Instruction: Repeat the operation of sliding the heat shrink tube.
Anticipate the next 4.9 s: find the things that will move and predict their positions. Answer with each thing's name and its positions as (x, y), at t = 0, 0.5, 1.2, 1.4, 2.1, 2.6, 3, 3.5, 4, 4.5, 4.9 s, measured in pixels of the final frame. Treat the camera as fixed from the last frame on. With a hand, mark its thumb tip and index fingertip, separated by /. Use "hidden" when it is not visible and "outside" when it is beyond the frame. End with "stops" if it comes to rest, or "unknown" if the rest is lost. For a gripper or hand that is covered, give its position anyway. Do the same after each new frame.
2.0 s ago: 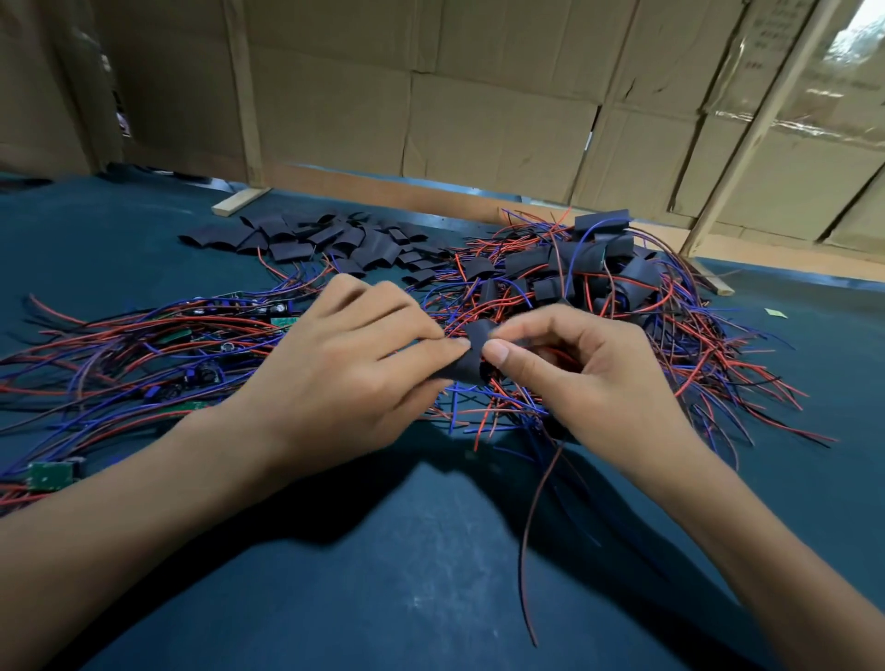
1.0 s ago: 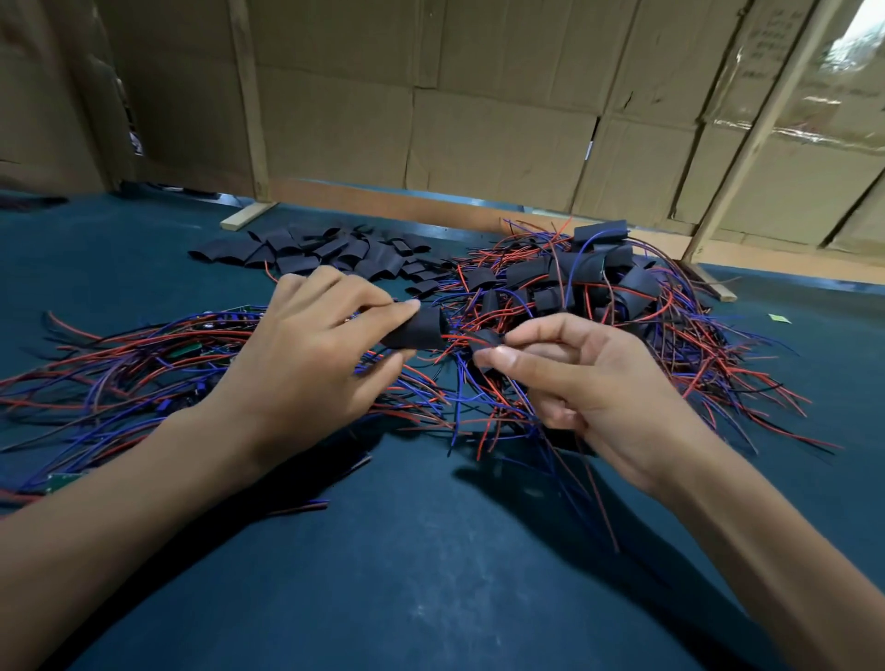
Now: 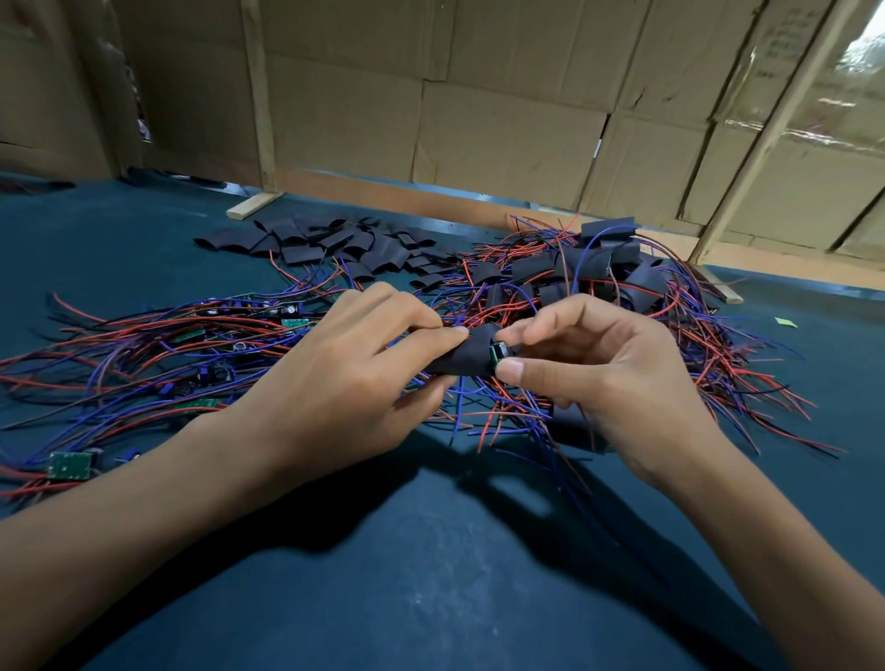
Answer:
black heat shrink tube: (463, 353) (456, 346) (608, 258) (598, 292) (579, 261) stops
small circuit board with wires: (498, 354) (482, 344) (608, 258) (598, 292) hidden hidden hidden hidden hidden hidden hidden
small circuit board with wires: hidden hidden hidden hidden (334, 266) (474, 358) (482, 347) (521, 381) (578, 373) (604, 376) (579, 376)
black heat shrink tube: hidden hidden hidden hidden hidden hidden hidden hidden (434, 317) (425, 323) (441, 348)
left hand: (435, 359)/(445, 324) (434, 349)/(438, 325) (330, 301)/(314, 308) (326, 316)/(300, 337) (323, 261)/(349, 231) (449, 347)/(477, 297) (425, 221)/(416, 253) (383, 282)/(367, 255) (455, 318)/(473, 305) (436, 340)/(439, 319) (445, 360)/(447, 328)
right hand: (511, 378)/(538, 340) (487, 368)/(500, 357) (639, 263)/(674, 262) (632, 307)/(625, 286) (596, 335)/(573, 318) (477, 337)/(460, 378) (490, 329)/(471, 348) (516, 346)/(478, 323) (545, 310)/(521, 307) (569, 305)/(569, 317) (511, 353)/(516, 355)

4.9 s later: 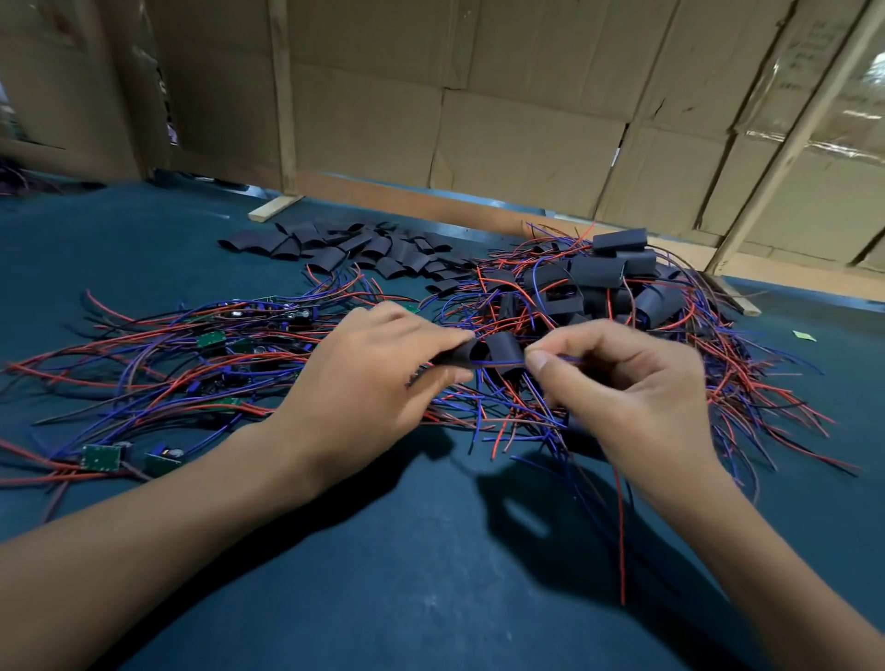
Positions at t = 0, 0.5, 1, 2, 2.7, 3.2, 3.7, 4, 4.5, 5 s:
small circuit board with wires: (597, 387) (517, 354) (500, 368) (493, 378) (493, 360) hidden hidden hidden hidden hidden
black heat shrink tube: (459, 354) (421, 330) (454, 349) (477, 378) (489, 362) (571, 359) (667, 356) (667, 356) (667, 356) hidden
small circuit board with wires: hidden hidden hidden hidden hidden (325, 321) (379, 266) (485, 357) (569, 326) (675, 333)
left hand: (464, 367)/(465, 335) (428, 337)/(430, 328) (455, 365)/(448, 327) (475, 374)/(478, 343) (491, 370)/(505, 296) (315, 318)/(339, 304) (390, 277)/(400, 222) (489, 377)/(512, 296) (387, 262)/(413, 235) (379, 287)/(398, 277)
right hand: (529, 362)/(535, 365) (523, 388)/(499, 359) (511, 382)/(507, 354) (502, 366)/(501, 385) (507, 351)/(492, 349) (705, 286)/(663, 306) (556, 322)/(518, 366) (490, 355)/(469, 386) (588, 321)/(558, 327) (676, 259)/(619, 256)

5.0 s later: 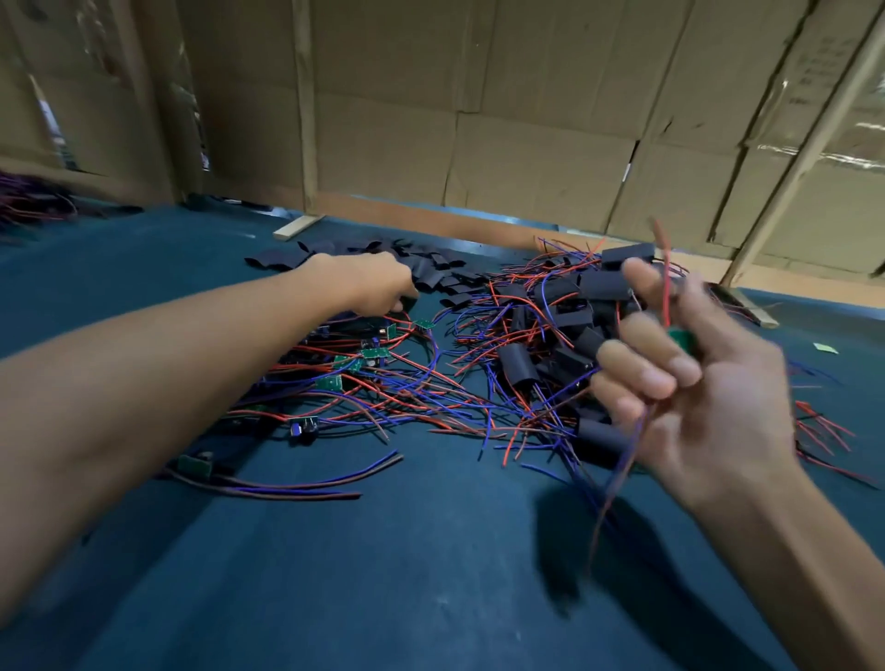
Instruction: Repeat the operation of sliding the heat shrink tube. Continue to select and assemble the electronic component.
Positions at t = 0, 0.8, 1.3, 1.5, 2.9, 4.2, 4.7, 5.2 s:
small circuit board with wires: (678, 343) (627, 386) (630, 387) (664, 379) (660, 393) (666, 388) (601, 428) (575, 433)
black heat shrink tube: (408, 300) (428, 373) (451, 454) (450, 449) (455, 371) (472, 377) (455, 391) (443, 367)
left hand: (395, 301)/(413, 292) (505, 435)/(505, 437) (463, 479)/(487, 450) (459, 482)/(500, 431) (473, 393)/(465, 310) (481, 407)/(481, 313) (477, 399)/(488, 336) (463, 369)/(469, 309)
right hand: (677, 273)/(621, 270) (618, 308)/(606, 314) (628, 319)/(616, 319) (655, 287)/(630, 291) (586, 378)/(596, 392) (603, 362)/(614, 378) (533, 404)/(540, 415) (573, 403)/(565, 393)

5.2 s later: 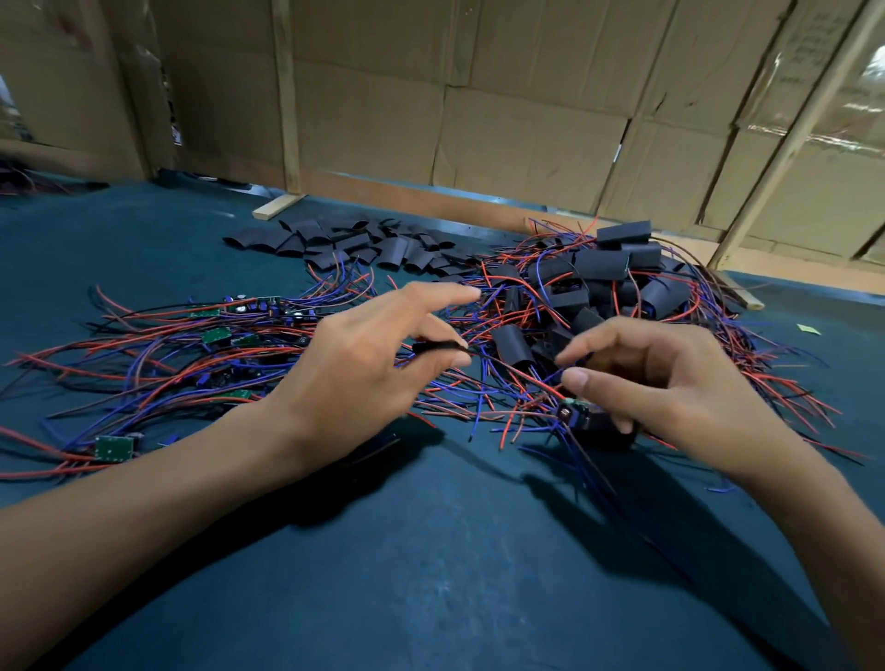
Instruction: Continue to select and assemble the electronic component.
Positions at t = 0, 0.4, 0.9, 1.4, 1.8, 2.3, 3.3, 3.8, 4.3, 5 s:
small circuit board with wires: (577, 412) (566, 388) (490, 366) (480, 379) (478, 384) (564, 295) hidden hidden hidden hidden
black heat shrink tube: (437, 347) (429, 343) (464, 366) (462, 377) (464, 385) (565, 295) (595, 240) stops
small circuit board with wires: hidden hidden hidden hidden hidden hidden (428, 290) (502, 326) (591, 369) (588, 385)
left hand: (460, 348)/(466, 285) (452, 349)/(464, 286) (478, 378)/(490, 314) (477, 382)/(494, 320) (482, 386)/(483, 359) (471, 340)/(463, 248) (410, 305)/(434, 267) (447, 318)/(519, 289) (402, 264)/(419, 219) (392, 266)/(383, 264)
right hand: (575, 382)/(565, 372) (586, 417)/(570, 376) (514, 370)/(502, 368) (494, 379)/(508, 385) (487, 394)/(490, 391) (587, 309)/(586, 314) (683, 322)/(666, 306) (559, 330)/(556, 278) (571, 359)/(562, 356) (556, 327)/(526, 321)

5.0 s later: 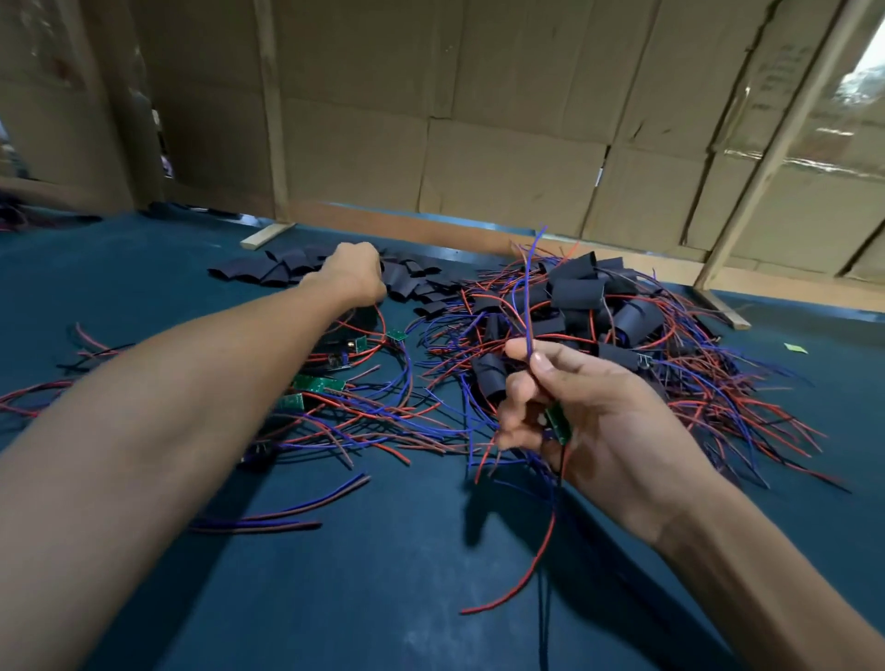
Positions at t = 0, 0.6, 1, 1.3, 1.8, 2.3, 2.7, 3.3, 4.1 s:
small circuit board with wires: (556, 421) (554, 411) (554, 419) (564, 422) (571, 419) (546, 443) (487, 393) (484, 372) (601, 274)
black heat shrink tube: hidden (422, 333) (413, 324) (409, 320) (415, 315) (458, 351) (427, 331) (453, 349) (599, 268)
left hand: (375, 294)/(365, 293) (417, 333)/(421, 327) (403, 320)/(407, 325) (391, 312)/(406, 312) (407, 319)/(419, 291) (448, 370)/(453, 319) (433, 346)/(427, 317) (451, 366)/(439, 333) (426, 371)/(440, 330)
right hand: (523, 362)/(494, 356) (509, 366)/(497, 375) (499, 383)/(489, 385) (499, 382)/(493, 392) (501, 371)/(506, 407) (479, 413)/(494, 387) (475, 426)/(466, 384) (486, 391)/(468, 378) (645, 283)/(659, 297)

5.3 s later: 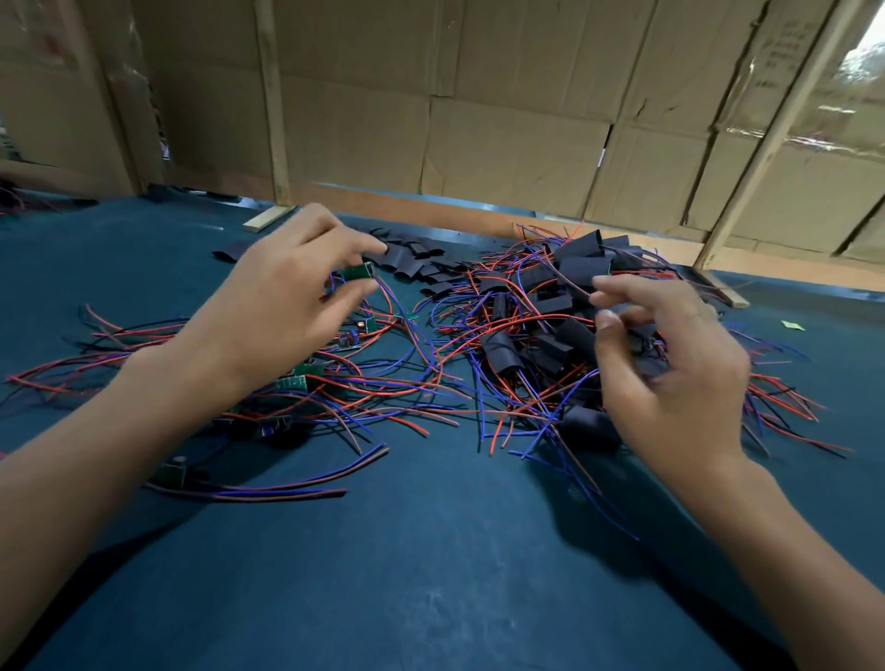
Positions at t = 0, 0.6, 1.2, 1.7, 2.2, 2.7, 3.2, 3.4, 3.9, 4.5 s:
small circuit board with wires: (357, 273) (319, 224) (504, 382) (501, 407) (536, 428) (533, 447) (605, 409) (605, 420) (601, 418) (498, 374)
black heat shrink tube: hidden hidden hidden hidden hidden (435, 320) (422, 316) (435, 320) (454, 342) (428, 329)
left hand: (369, 280)/(378, 244) (308, 212)/(320, 214) (485, 347)/(492, 329) (452, 254)/(447, 259) (431, 293)/(429, 272) (436, 342)/(445, 300) (417, 337)/(430, 296) (429, 336)/(443, 295) (442, 356)/(462, 313) (434, 323)/(447, 306)
right hand: (613, 320)/(604, 290) (575, 334)/(560, 320) (496, 353)/(467, 358) (496, 379)/(470, 357) (508, 337)/(446, 374) (494, 345)/(451, 373) (545, 332)/(531, 357) (542, 369)/(544, 388) (528, 374)/(550, 391) (503, 397)/(467, 357)

